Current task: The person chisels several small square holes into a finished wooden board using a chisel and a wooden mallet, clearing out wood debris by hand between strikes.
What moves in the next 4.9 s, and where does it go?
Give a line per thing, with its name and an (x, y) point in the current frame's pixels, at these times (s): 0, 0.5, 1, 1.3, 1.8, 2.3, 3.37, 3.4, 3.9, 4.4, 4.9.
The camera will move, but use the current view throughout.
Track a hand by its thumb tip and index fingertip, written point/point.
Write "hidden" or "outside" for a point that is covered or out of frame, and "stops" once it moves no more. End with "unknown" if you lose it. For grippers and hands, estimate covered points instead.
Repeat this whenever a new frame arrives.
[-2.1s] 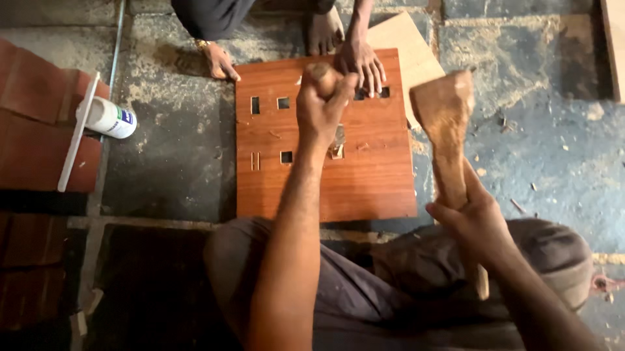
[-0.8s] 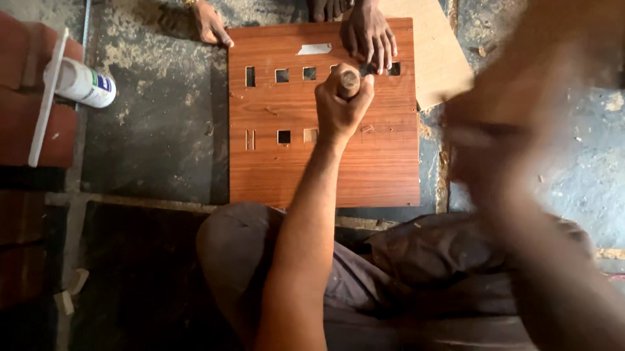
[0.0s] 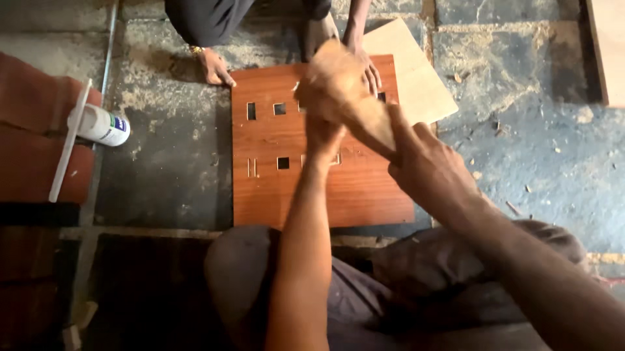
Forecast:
wooden mallet: (366, 117) (428, 133) (434, 145) (432, 139) (437, 140) (429, 133) (370, 81) (391, 80) (420, 168) (488, 203) (488, 203)
wood-handled chisel with blue collar: (335, 117) (336, 113) (334, 131) (316, 131) (313, 134) (318, 130) (323, 130) (323, 128) (295, 138) (375, 155) (428, 151)
left hand: (350, 107)/(336, 92) (365, 94)/(347, 113) (344, 105)/(337, 119) (330, 111)/(324, 114) (324, 115)/(318, 122) (333, 111)/(326, 125) (339, 119)/(331, 125) (340, 118)/(332, 126) (272, 107)/(276, 118) (365, 103)/(369, 115) (407, 167)/(398, 152)
right hand: (399, 167)/(398, 113) (419, 186)/(455, 126) (420, 194)/(453, 130) (419, 196)/(452, 133) (421, 197)/(456, 134) (417, 198)/(455, 124) (387, 134)/(408, 77) (389, 130)/(419, 73) (405, 196)/(425, 151) (392, 209)/(410, 153) (414, 183)/(412, 178)

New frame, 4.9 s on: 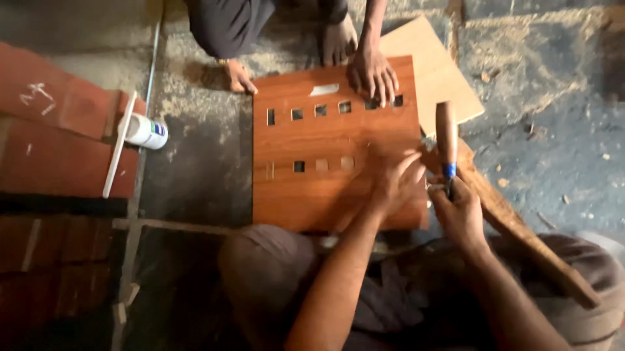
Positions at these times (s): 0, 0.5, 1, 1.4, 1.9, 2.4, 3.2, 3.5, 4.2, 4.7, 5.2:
wooden mallet: (508, 216) (508, 216) (508, 216) (508, 216) (499, 199) (499, 202) (397, 130) (441, 139) (473, 129) (444, 107) (426, 127)
wood-handled chisel with blue collar: (448, 161) (449, 168) (400, 174) (348, 141) (346, 127) (352, 127) (360, 136) (336, 130) (351, 132) (357, 135) (351, 133)
left hand: (425, 177)/(418, 161) (407, 177)/(401, 160) (408, 156)/(408, 151) (364, 120)/(343, 110) (374, 114)/(359, 119) (380, 118)/(367, 121) (385, 134)/(375, 132) (356, 113)/(346, 121) (374, 118)/(362, 130) (381, 123)/(368, 132) (371, 119)/(360, 128)
right hand: (433, 194)/(432, 188) (433, 194)/(431, 191) (414, 203)/(413, 195) (444, 193)/(448, 185) (482, 224)/(511, 188) (485, 222)/(507, 184) (505, 146)/(463, 123) (439, 190)/(477, 120) (456, 189)/(511, 118) (424, 148)/(491, 75) (431, 180)/(463, 109)

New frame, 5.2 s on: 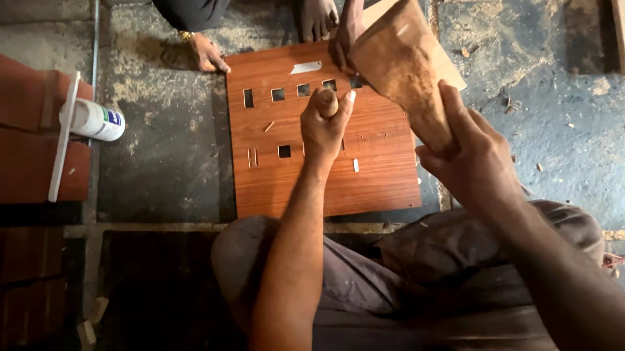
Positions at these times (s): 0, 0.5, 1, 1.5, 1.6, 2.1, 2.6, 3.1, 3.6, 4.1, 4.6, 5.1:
wooden mallet: (420, 98) (427, 76) (440, 124) (431, 122) (428, 120) (431, 114) (433, 100) (369, 111) (404, 86) (394, 88) (397, 97) (405, 97)
wood-handled chisel with blue collar: (328, 112) (336, 114) (315, 98) (328, 97) (327, 96) (329, 99) (331, 100) (329, 120) (331, 106) (333, 109) (316, 107) (323, 104)
left hand: (350, 96)/(337, 106) (359, 102)/(349, 109) (333, 77)/(308, 77) (357, 81)/(340, 90) (357, 82)/(341, 93) (357, 84)/(341, 95) (358, 87)/(343, 98) (355, 103)/(345, 98) (358, 93)/(340, 104) (358, 96)/(344, 105) (334, 90)/(327, 98) (347, 86)/(336, 98)
right hand: (418, 155)/(450, 80) (407, 135)/(460, 67) (425, 174)/(462, 111) (419, 177)/(454, 114) (420, 178)/(455, 115) (417, 175)/(457, 108) (421, 171)/(473, 92) (383, 147)/(386, 92) (403, 154)/(448, 79) (387, 145)/(434, 79) (406, 164)/(429, 99) (410, 162)/(440, 95)

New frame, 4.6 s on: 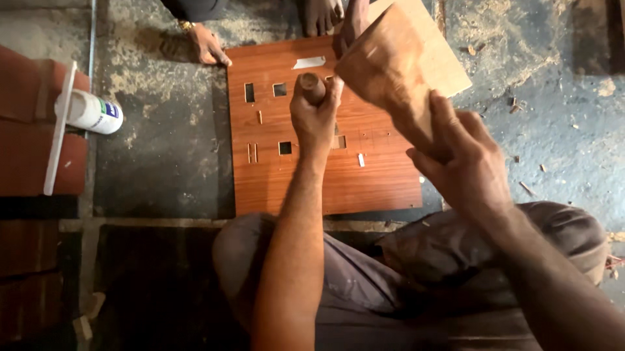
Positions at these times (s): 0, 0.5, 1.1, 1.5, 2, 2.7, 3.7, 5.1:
wooden mallet: (405, 93) (414, 93) (404, 75) (385, 89) (408, 75) (389, 98) (372, 108) (521, 178)
wood-handled chisel with blue collar: (318, 101) (326, 99) (332, 102) (339, 102) (334, 100) (335, 105) (331, 113) (404, 155)
left hand: (338, 84)/(330, 92) (352, 80)/(340, 93) (358, 89)/(345, 96) (360, 96)/(349, 88) (361, 84)/(344, 95) (356, 94)/(345, 92) (349, 90)/(345, 83) (410, 111)/(411, 120)
right hand: (410, 162)/(436, 96) (415, 160)/(449, 92) (404, 148)/(448, 73) (396, 146)/(411, 85) (408, 145)/(451, 73) (395, 152)/(421, 86) (383, 140)/(387, 81) (405, 199)/(414, 160)

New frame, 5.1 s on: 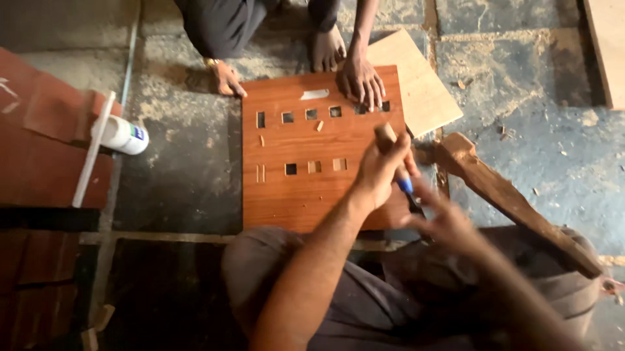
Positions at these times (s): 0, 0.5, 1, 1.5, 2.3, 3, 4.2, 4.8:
wood-handled chisel with blue collar: (400, 175) (437, 178) (448, 178) (438, 184) hidden hidden (387, 231) (425, 239)
reddish-brown board with square holes: (324, 151) (324, 151) (330, 143) (330, 137) (330, 131) (329, 135) (323, 137) (319, 142)
left hand: (403, 136)/(407, 144) (325, 172)/(315, 162) (356, 196)/(358, 171) (354, 186)/(360, 158) (374, 182)/(378, 162) (369, 184)/(375, 165) (359, 187)/(362, 165) (341, 207)/(347, 174)
right hand: (407, 220)/(415, 184) (429, 198)/(424, 191) (455, 180)/(460, 142) (438, 172)/(426, 176) (333, 191)/(335, 175) (341, 186)/(342, 172) (380, 207)/(378, 197) (423, 209)/(430, 191)

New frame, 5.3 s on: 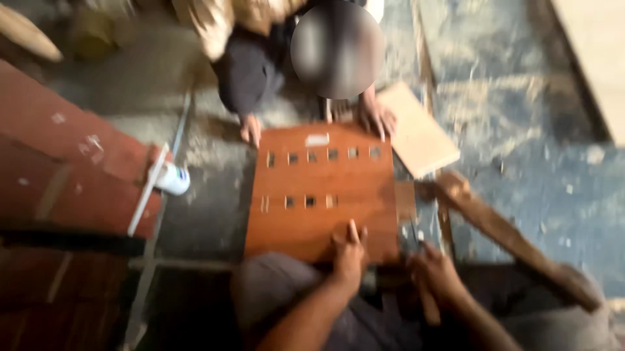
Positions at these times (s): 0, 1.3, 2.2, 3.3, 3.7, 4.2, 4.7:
wooden mallet: (508, 237) (508, 237) (487, 214) (439, 170) (423, 134) (407, 118) (375, 141)
wood-handled chisel with blue collar: (422, 283) (316, 178) (343, 151) (352, 156) (351, 158) (356, 156) (351, 159)
left hand: (356, 239)/(365, 220) (322, 160)/(317, 160) (358, 130)/(352, 144) (368, 141)/(364, 147) (368, 145)/(365, 147) (371, 146)/(365, 151) (365, 145)/(358, 154)
right hand: (418, 248)/(418, 233) (413, 250)/(414, 237) (498, 247)/(520, 222) (459, 221)/(483, 181) (447, 169)/(468, 147) (425, 170)/(425, 126) (415, 198)/(427, 143)

